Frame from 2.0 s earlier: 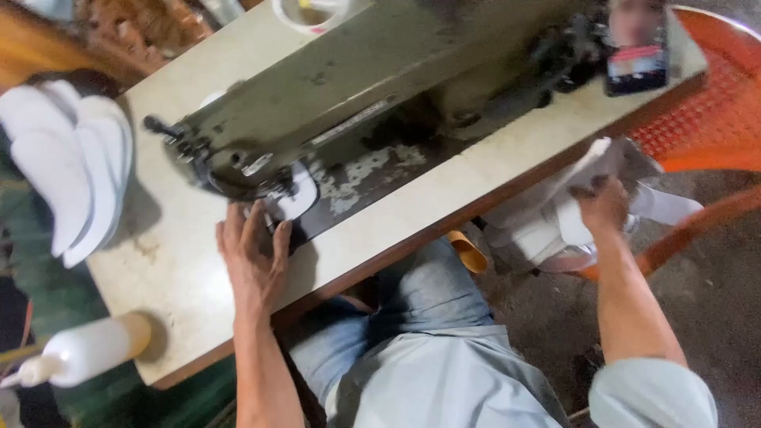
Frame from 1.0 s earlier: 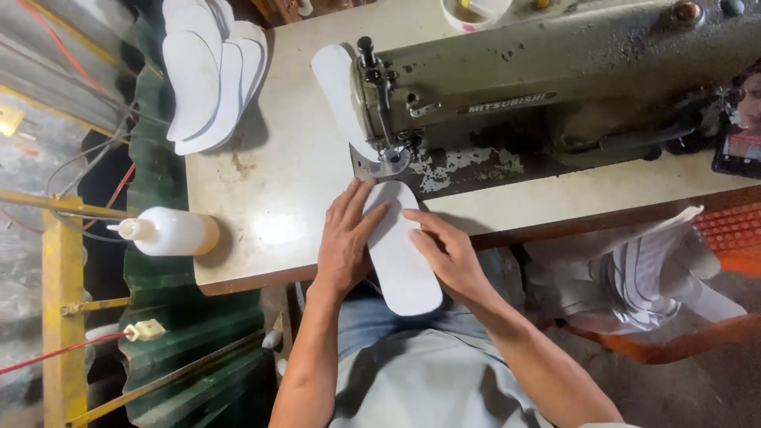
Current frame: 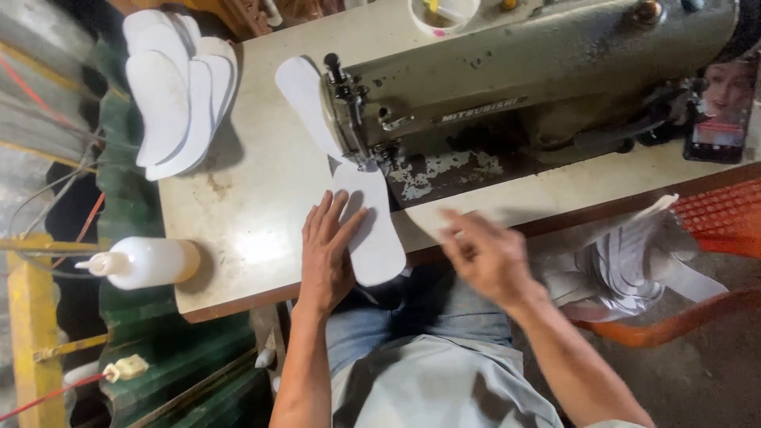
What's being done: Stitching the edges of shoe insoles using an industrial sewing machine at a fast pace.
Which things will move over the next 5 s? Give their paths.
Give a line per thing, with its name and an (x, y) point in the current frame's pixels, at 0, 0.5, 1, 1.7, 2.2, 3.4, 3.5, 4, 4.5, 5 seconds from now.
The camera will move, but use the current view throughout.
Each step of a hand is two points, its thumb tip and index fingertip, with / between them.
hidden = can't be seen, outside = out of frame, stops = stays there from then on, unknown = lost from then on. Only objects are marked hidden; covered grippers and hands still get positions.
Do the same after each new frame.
white shoe insole: (307, 105) (307, 105) (307, 105) (307, 105) (282, 76) (162, 110) stops
white shoe insole: (369, 224) (372, 214) (371, 207) (367, 203) (364, 196) (364, 184) (364, 187) (364, 184) (360, 177) (309, 126)
left hand: (345, 242)/(368, 207) (350, 246)/(365, 217) (363, 249)/(363, 207) (331, 218)/(346, 191) (315, 141)/(315, 120) (281, 190)/(267, 155) (356, 209)/(343, 174) (361, 200)/(348, 159) (361, 190)/(347, 163) (363, 186)/(342, 148)
right hand: (440, 234)/(440, 223) outside outside (394, 248)/(379, 222) (384, 246)/(376, 213) (380, 229)/(381, 202) (379, 231)/(378, 200) (373, 226)/(381, 193) (367, 226)/(379, 183) (363, 223)/(375, 181)

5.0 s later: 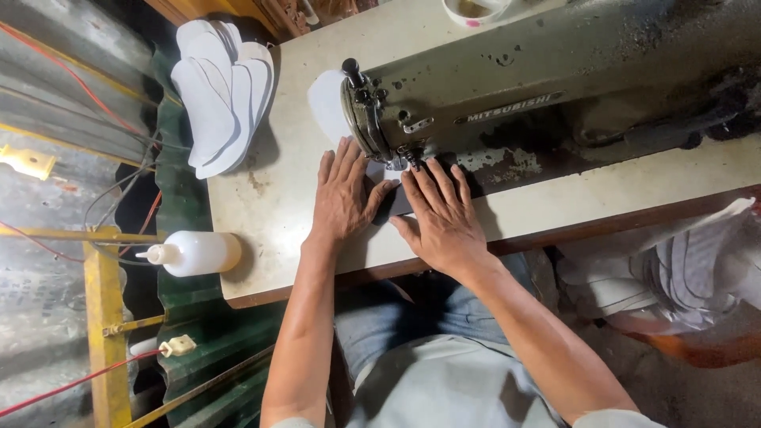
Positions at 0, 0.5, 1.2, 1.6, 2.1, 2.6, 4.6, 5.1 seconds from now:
white shoe insole: (340, 124) (334, 177) (398, 204) (399, 212) (389, 204) (395, 193) (394, 187) (393, 186)
left hand: (393, 183)/(373, 145) (389, 211)/(366, 185) (405, 257)/(409, 226) (416, 276)/(403, 244) (411, 274)/(396, 243) (410, 258)/(396, 221) (406, 223)/(381, 177) (405, 213)/(376, 168)
right hand: (391, 221)/(405, 177) (394, 220)/(406, 180) (417, 211)/(415, 187) (421, 212)/(418, 191) (702, 184)/(690, 153) outside unknown

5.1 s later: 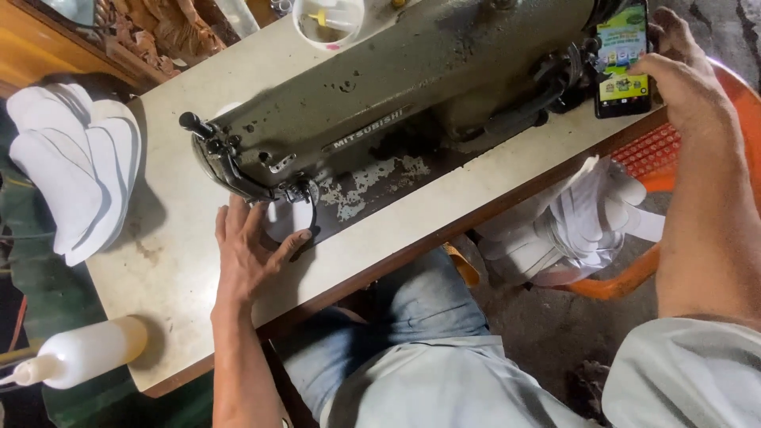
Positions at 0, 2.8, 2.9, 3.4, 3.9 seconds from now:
white shoe insole: (288, 214) (282, 250) (285, 249) (299, 243) (298, 237)
left hand: (304, 238)/(267, 200) (328, 313)/(297, 286) (329, 315)/(305, 288) (343, 310)/(322, 284) (334, 297)/(317, 273)

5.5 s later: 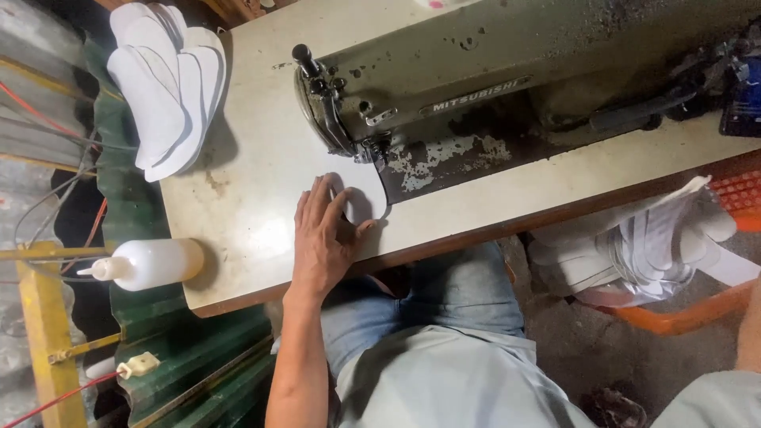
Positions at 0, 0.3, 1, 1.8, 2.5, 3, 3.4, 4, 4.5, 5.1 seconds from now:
white shoe insole: (354, 178) (358, 178) (346, 176) (302, 120) (296, 168) (325, 198) (346, 204) (348, 213) (350, 207) (348, 199)
left hand: (375, 222)/(350, 190) (373, 215)/(348, 182) (359, 199)/(338, 162) (356, 194)/(342, 164) (362, 206)/(340, 172) (348, 221)/(336, 191) (354, 245)/(351, 213) (362, 270)/(343, 244) (362, 265)/(344, 235) (364, 254)/(347, 225)

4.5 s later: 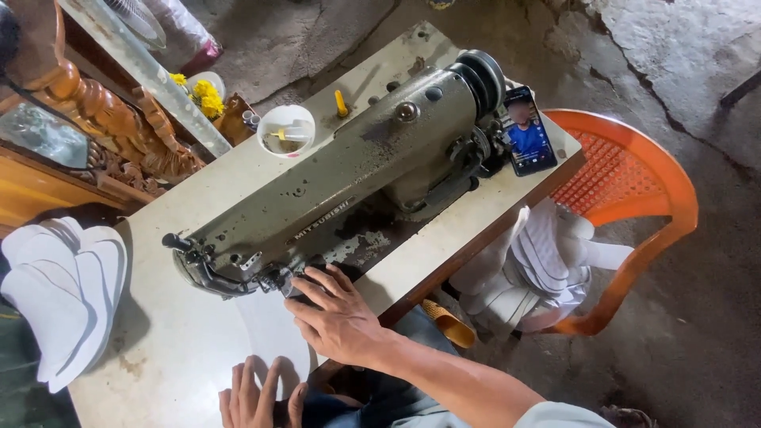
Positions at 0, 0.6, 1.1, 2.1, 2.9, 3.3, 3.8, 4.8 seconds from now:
white shoe insole: (271, 333) (265, 327) (257, 323) (226, 294) (214, 276) (203, 273) (195, 295) (221, 346)
left hand: (304, 385)/(277, 362) (298, 373)/(274, 352) (291, 357)/(260, 338) (259, 355)/(245, 327) (270, 321)/(245, 304) (270, 311)/(247, 292) (273, 328)/(252, 303) (282, 349)/(255, 329)
right hand: (297, 321)/(286, 302) (299, 319)/(288, 302) (290, 322)/(278, 309) (285, 331)/(275, 307) (277, 332)/(275, 304) (273, 335)/(272, 304) (279, 329)/(273, 304) (280, 327)/(275, 302)

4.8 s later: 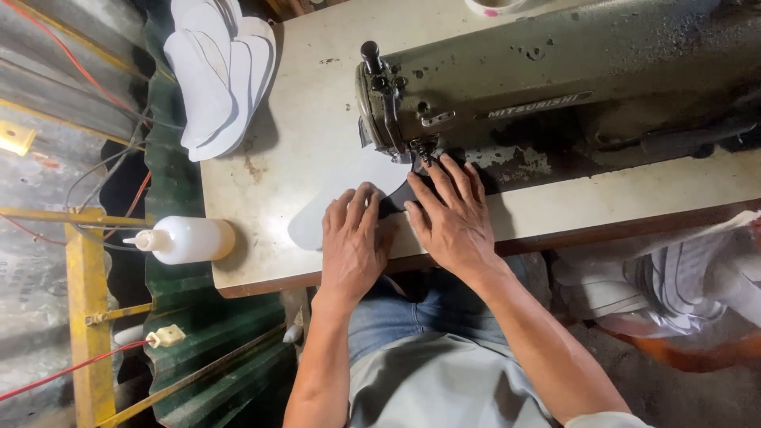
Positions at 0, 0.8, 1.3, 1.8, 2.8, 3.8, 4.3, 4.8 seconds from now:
white shoe insole: (346, 194) (384, 202) (397, 201) (397, 197) (396, 183) (394, 177) (393, 173) (392, 169)
left hand: (397, 225)/(379, 193) (402, 276)/(393, 243) (413, 276)/(402, 239) (417, 265)/(401, 214) (417, 236)/(392, 192) (409, 210)/(387, 164) (402, 199)/(385, 163) (402, 188)/(388, 158)
right hand: (407, 204)/(411, 177) (418, 199)/(415, 179) (427, 200)/(423, 181) (429, 198)/(424, 183) (422, 197)/(420, 182) (416, 201)/(418, 184) (414, 203)/(416, 180) (409, 206)/(414, 176)

